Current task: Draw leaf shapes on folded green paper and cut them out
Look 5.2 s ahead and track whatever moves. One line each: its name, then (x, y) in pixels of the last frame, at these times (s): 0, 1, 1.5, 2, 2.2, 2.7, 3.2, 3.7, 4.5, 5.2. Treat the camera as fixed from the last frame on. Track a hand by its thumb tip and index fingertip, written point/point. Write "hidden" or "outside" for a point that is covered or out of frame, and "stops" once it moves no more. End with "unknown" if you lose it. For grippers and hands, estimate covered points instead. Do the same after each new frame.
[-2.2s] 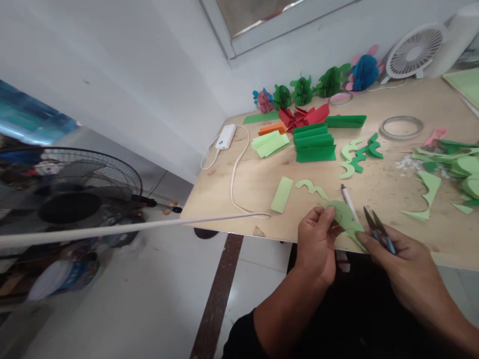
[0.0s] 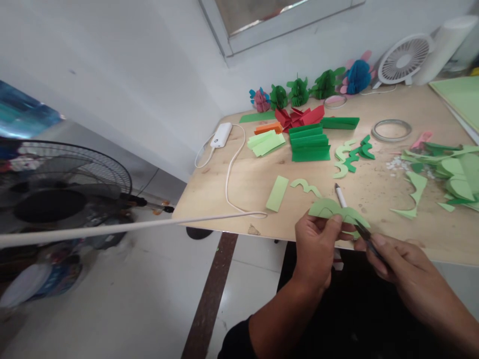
left hand: (348, 211)/(343, 216) (350, 210)/(345, 217) (350, 212)/(344, 218) (351, 211)/(344, 216) (351, 210)/(344, 215) (350, 209)/(344, 216) (352, 212)/(346, 218) (354, 213)/(347, 220) (357, 214)/(350, 222) (359, 214)/(351, 221)
right hand: (369, 236)/(387, 273) (369, 237)/(386, 273) (370, 236)/(387, 274) (370, 236)/(385, 273) (370, 235)/(383, 271) (368, 236)/(385, 270) (369, 237)/(377, 267) (369, 238)/(383, 269) (368, 238)/(383, 269) (371, 234)/(391, 268)

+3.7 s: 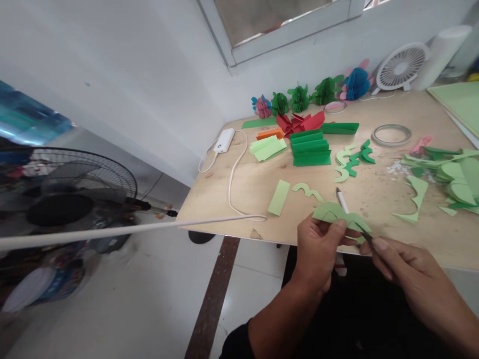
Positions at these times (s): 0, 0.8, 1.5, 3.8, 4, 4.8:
light green paper with drawn curves: (341, 215) (343, 217) (343, 215) (343, 213) (348, 220) (354, 213)
black and blue thread snips: (372, 243) (371, 242) (372, 240) (405, 232) (397, 228) (380, 248)
right hand: (370, 241)/(386, 273) (370, 242)/(386, 273) (373, 238)/(394, 272) (393, 237)/(379, 236) (370, 234)/(380, 244) (382, 240)/(371, 261)

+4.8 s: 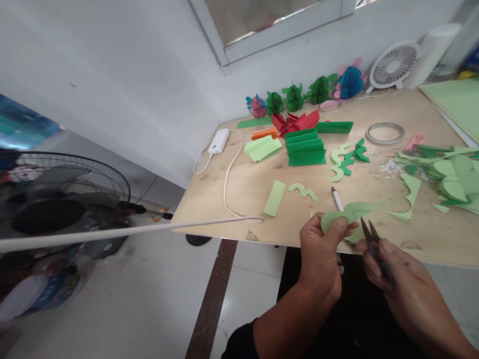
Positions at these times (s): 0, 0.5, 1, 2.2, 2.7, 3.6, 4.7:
light green paper with drawn curves: (349, 213) (351, 214) (351, 215) (351, 217) (352, 216) (365, 232) (350, 221)
black and blue thread snips: (375, 247) (370, 243) (369, 242) (369, 243) (369, 243) (400, 230) (378, 232)
left hand: (351, 216)/(342, 221) (354, 217)/(346, 225) (353, 218)/(345, 227) (357, 220)/(348, 228) (357, 220)/(347, 227) (370, 231)/(355, 231) (353, 211)/(340, 216)
right hand: (377, 240)/(366, 260) (369, 236)/(375, 273) (369, 237)/(372, 268) (368, 238)/(370, 269) (367, 239)/(374, 272) (371, 234)/(387, 252) (355, 238)/(360, 237)

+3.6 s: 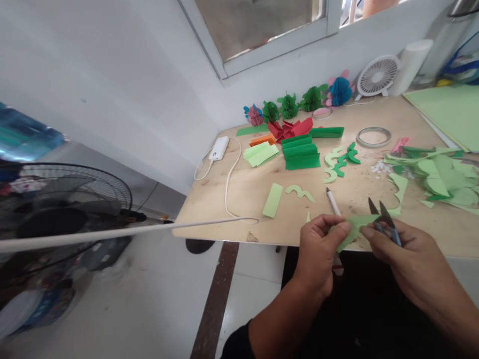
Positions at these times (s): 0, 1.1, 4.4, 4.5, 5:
light green paper with drawn curves: (355, 226) (341, 217) (356, 212) stops
black and blue thread snips: (386, 222) (368, 226) (366, 239) stops
left hand: (358, 223)/(346, 225) (343, 206)/(332, 213) (355, 219)/(341, 225) stops
right hand: (360, 227)/(377, 244) (347, 233)/(353, 232) (367, 239)/(384, 270) (366, 239)/(387, 272) (365, 238)/(377, 267)

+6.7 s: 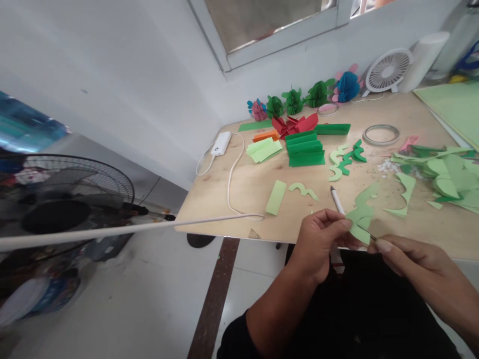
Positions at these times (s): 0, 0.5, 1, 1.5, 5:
light green paper with drawn curves: (362, 213) (363, 213) (360, 211) (360, 213) (357, 222)
black and blue thread snips: (375, 240) (378, 242) (379, 243) (380, 244) (405, 242)
left hand: (361, 221)/(346, 224) (365, 222)/(349, 227) (366, 221)/(351, 230) (367, 220)/(351, 230) (359, 235)/(342, 240)
right hand: (374, 244)/(377, 266) (372, 243)/(389, 268) (375, 240)/(398, 272) (378, 242)/(396, 271) (412, 246)/(381, 248)

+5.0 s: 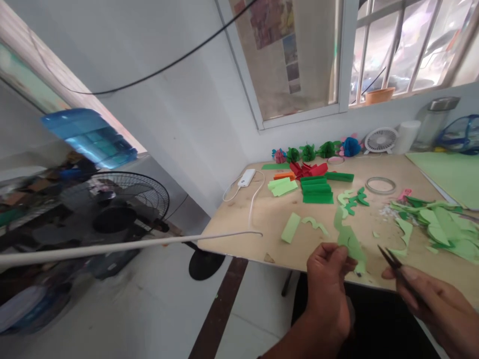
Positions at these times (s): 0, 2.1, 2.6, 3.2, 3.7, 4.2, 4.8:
light green paper with drawn curves: (349, 239) (361, 238) stops
black and blue thread snips: (397, 269) hidden (383, 273) (380, 269) stops
left hand: (349, 246)/(341, 255) (357, 241)/(354, 243) (360, 238)/(356, 244) stops

